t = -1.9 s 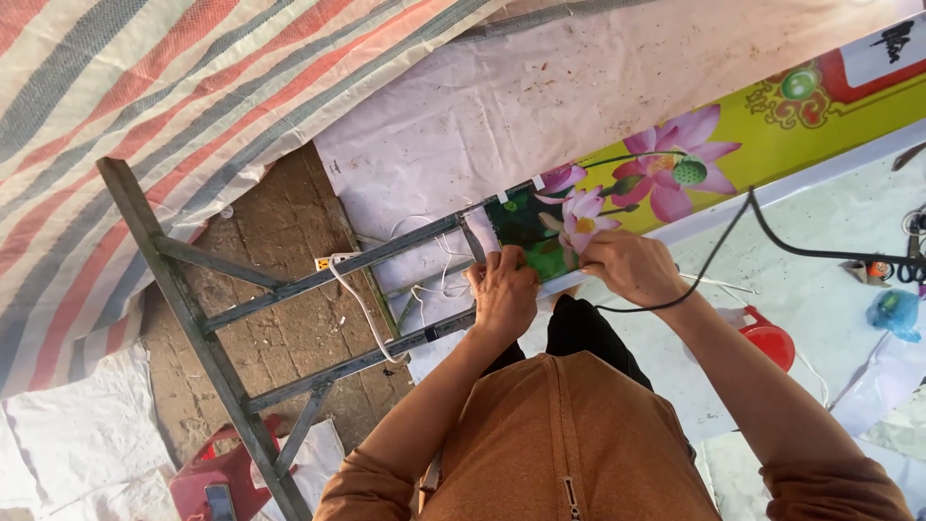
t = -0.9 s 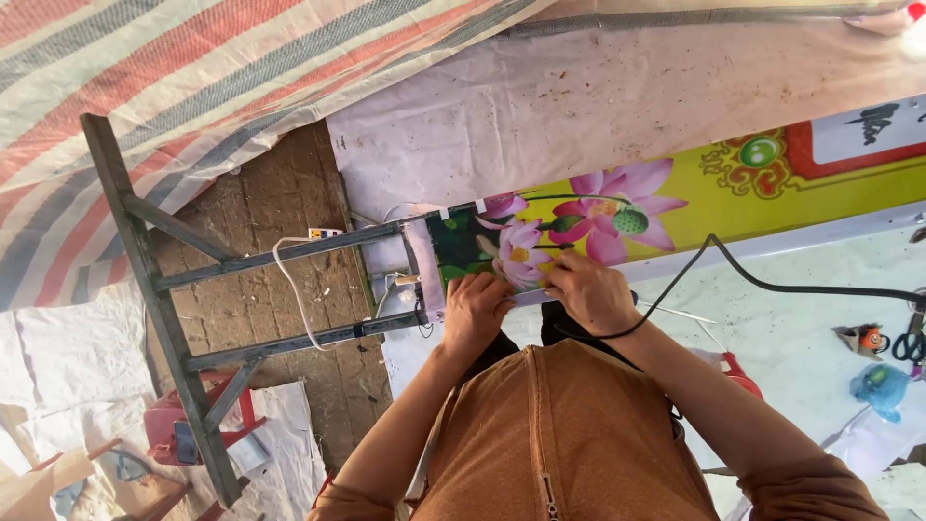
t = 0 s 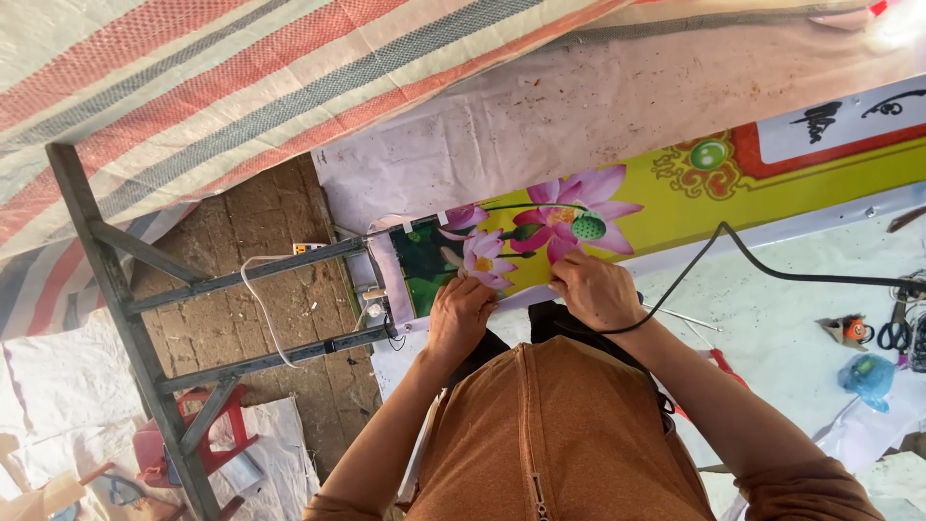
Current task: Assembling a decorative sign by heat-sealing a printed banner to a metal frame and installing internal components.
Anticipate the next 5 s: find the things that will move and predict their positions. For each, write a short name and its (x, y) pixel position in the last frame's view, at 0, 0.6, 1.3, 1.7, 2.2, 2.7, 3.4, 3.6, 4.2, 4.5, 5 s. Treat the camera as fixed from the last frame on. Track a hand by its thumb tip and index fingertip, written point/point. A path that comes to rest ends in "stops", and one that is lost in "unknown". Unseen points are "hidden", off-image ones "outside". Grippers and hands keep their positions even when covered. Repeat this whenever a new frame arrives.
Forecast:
long screwdriver with blue handle: (666, 311) (666, 310) (673, 305) (665, 305) (667, 307) (627, 292) (610, 287) (612, 289) (581, 297) (584, 305) (567, 320)
left hand: (495, 305)/(490, 301) (514, 301)/(509, 294) (536, 298)/(530, 286) (543, 285)/(538, 298) (539, 289)/(537, 285) (489, 296)/(485, 285) (488, 303)/(485, 301) (472, 311)/(464, 308) (463, 311)/(457, 309) (446, 313)/(441, 312) (446, 311)/(444, 310)
right hand: (553, 284)/(562, 284) (561, 283)/(563, 281) (568, 288)/(571, 280) (569, 278)/(577, 288) (564, 284)/(572, 282) (520, 289)/(523, 293) (511, 292)/(519, 300) (512, 292)/(520, 302) (489, 303)/(489, 311) (489, 298)/(491, 304) (469, 311)/(477, 307)

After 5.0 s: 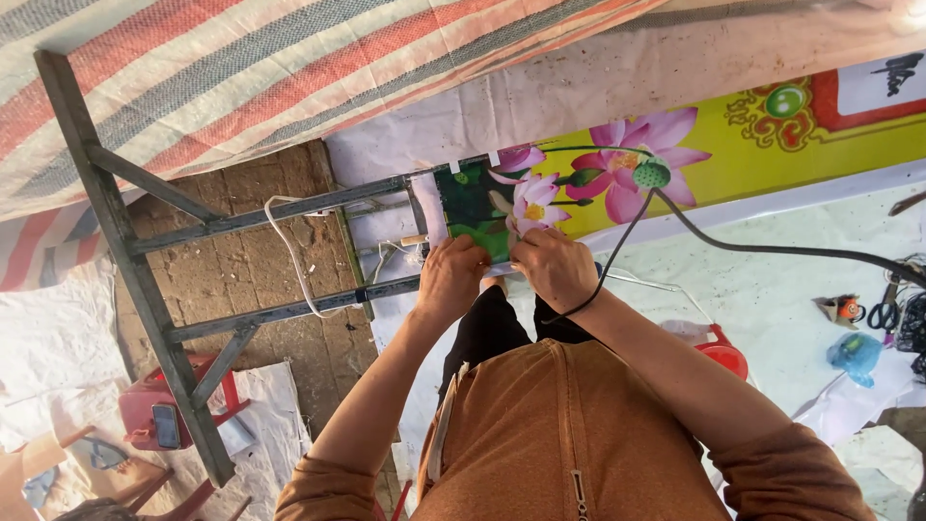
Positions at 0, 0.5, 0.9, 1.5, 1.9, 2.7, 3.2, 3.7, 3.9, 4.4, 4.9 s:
long screwdriver with blue handle: (622, 278) (625, 275) (629, 274) (650, 271) (665, 280) (754, 270) (752, 255) (774, 258) (777, 254) (811, 250) (849, 240)
left hand: (485, 267)/(483, 266) (495, 270)/(491, 265) (494, 267)/(490, 258) (500, 274)/(514, 264) (517, 279)/(537, 256) (585, 265)/(588, 239) (614, 237)/(614, 234) (628, 234)/(623, 234) (640, 234)/(637, 230) (659, 240)/(656, 228) (661, 228)/(665, 217)
right hand: (513, 267)/(523, 262) (513, 262)/(522, 258) (512, 261)/(528, 255) (532, 252)/(546, 245) (560, 245)/(566, 243) (632, 241)/(635, 229) (635, 232)/(645, 238) (657, 227)/(666, 238) (659, 225)/(664, 236) (679, 227)/(690, 227) (708, 220)/(720, 227)

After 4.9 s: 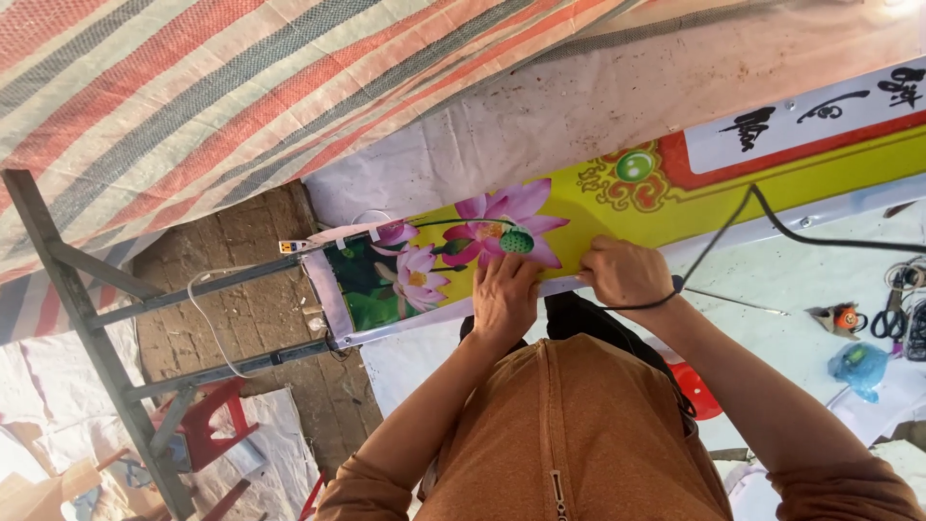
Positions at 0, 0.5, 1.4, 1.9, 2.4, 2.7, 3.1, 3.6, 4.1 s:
long screwdriver with blue handle: (709, 294) (748, 271) (804, 262) (845, 250) (846, 261) (867, 276) (894, 264) outside outside
left hand: (539, 284)/(538, 275) (567, 274)/(561, 273) (611, 268)/(608, 267) (628, 264)/(626, 261) (643, 262)/(639, 259) (642, 260)/(637, 254) (662, 258)/(661, 251) (715, 245)/(713, 235) (721, 236)/(717, 231)
right hand: (583, 274)/(597, 280) (616, 260)/(627, 262) (667, 256)/(673, 252) (698, 251)/(703, 244) (703, 246)/(707, 244) (727, 232)/(732, 232) (735, 234)/(741, 231) (766, 219)/(776, 221) (818, 208)/(824, 207)

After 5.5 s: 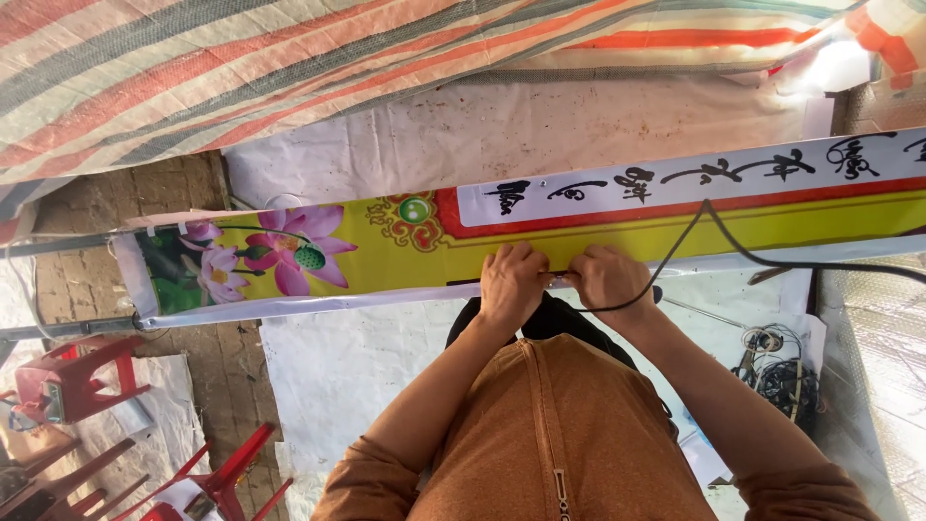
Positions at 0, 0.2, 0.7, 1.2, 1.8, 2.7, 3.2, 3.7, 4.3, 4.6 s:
long screwdriver with blue handle: (686, 307) (685, 307) (673, 309) (665, 303) (604, 289) (618, 279) (633, 277) (648, 268) (564, 260) (543, 261)
left hand: (548, 281)/(541, 271) (527, 282)/(522, 277) (520, 280)/(515, 276) (467, 290)/(466, 288) (461, 294)/(462, 285) (486, 283)/(470, 280) (487, 281)/(470, 284) (491, 282)/(467, 283) (421, 294)/(410, 293) (422, 292)/(412, 290)
right hand: (569, 276)/(580, 278) (570, 277)/(582, 276) (555, 275)/(573, 275) (541, 272)/(559, 272) (494, 290)/(506, 280) (500, 268)/(522, 271) (508, 285)/(536, 274) (523, 282)/(549, 268) (458, 294)/(463, 277) (451, 293)/(457, 282)

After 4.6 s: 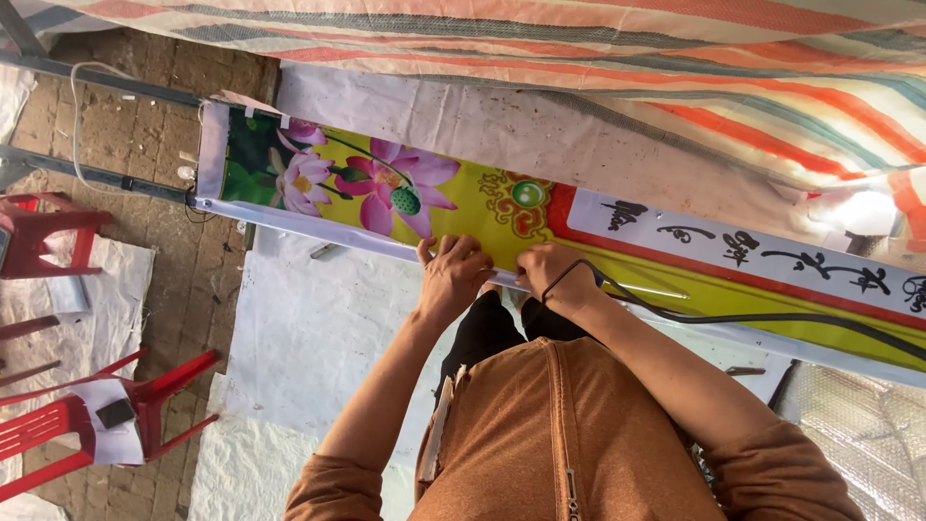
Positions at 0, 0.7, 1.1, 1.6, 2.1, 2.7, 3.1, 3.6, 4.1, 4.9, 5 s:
long screwdriver with blue handle: (627, 285) (626, 296) (610, 282) (609, 291) (666, 291) (577, 265) (587, 282) (586, 286) (587, 286) (635, 301) (635, 300)
left hand: (494, 274)/(486, 268) (469, 269)/(462, 265) (468, 264)/(457, 257) (483, 267)/(471, 227) (477, 261)/(432, 206) (449, 253)/(391, 196) (450, 251)/(394, 196) (467, 268)/(456, 264) (465, 269)/(457, 262) (476, 267)/(470, 256) (482, 278)/(498, 265)
right hand: (520, 284)/(531, 276) (516, 283)/(533, 283) (497, 275)/(520, 276) (498, 274)/(521, 266) (542, 284)/(561, 274) (457, 264)/(483, 258) (479, 275)/(498, 267) (484, 277)/(498, 269) (482, 266)/(504, 273) (529, 277)/(543, 276) (533, 278)/(539, 278)

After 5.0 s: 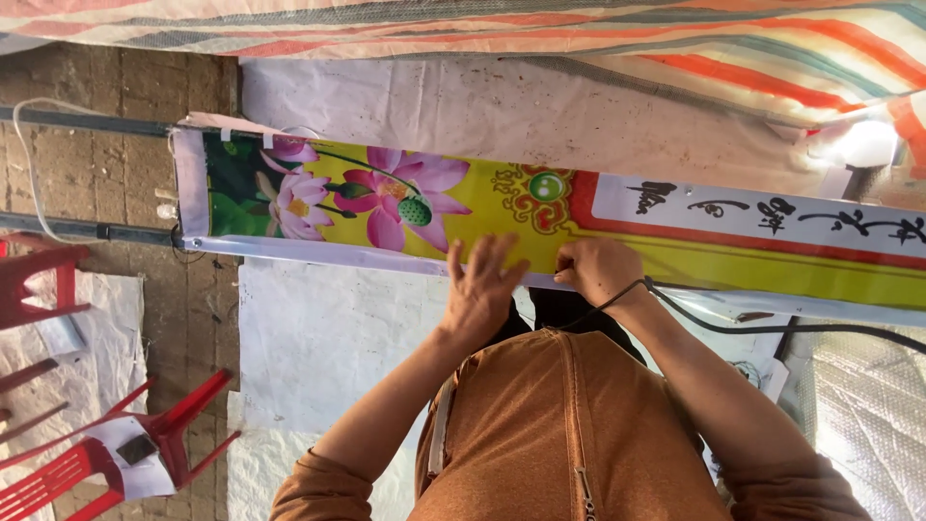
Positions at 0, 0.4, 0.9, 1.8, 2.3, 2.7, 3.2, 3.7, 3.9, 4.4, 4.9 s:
long screwdriver with blue handle: (673, 287) (700, 295) (720, 303) (762, 300) (703, 284) (712, 288) (707, 287) (709, 295) (713, 295) (707, 301) (708, 303)
left hand: (506, 281)/(522, 267) (521, 298)/(540, 272) (567, 292)/(570, 284) (576, 280)/(578, 276) (564, 284)/(566, 276) (571, 284)/(569, 280) (571, 279)/(565, 281) (567, 279)/(565, 269) (571, 289)/(577, 283) (564, 292)/(565, 282) (568, 279)/(561, 283)
right hand: (560, 274)/(565, 273) (587, 273)/(597, 282) (622, 277)/(627, 292) (645, 287)/(656, 289) (581, 287)/(594, 278) (582, 285)/(601, 283) (585, 282)/(596, 283) (602, 274)/(613, 288) (600, 269)/(609, 286) (587, 291)/(587, 275) (585, 287)/(590, 280)

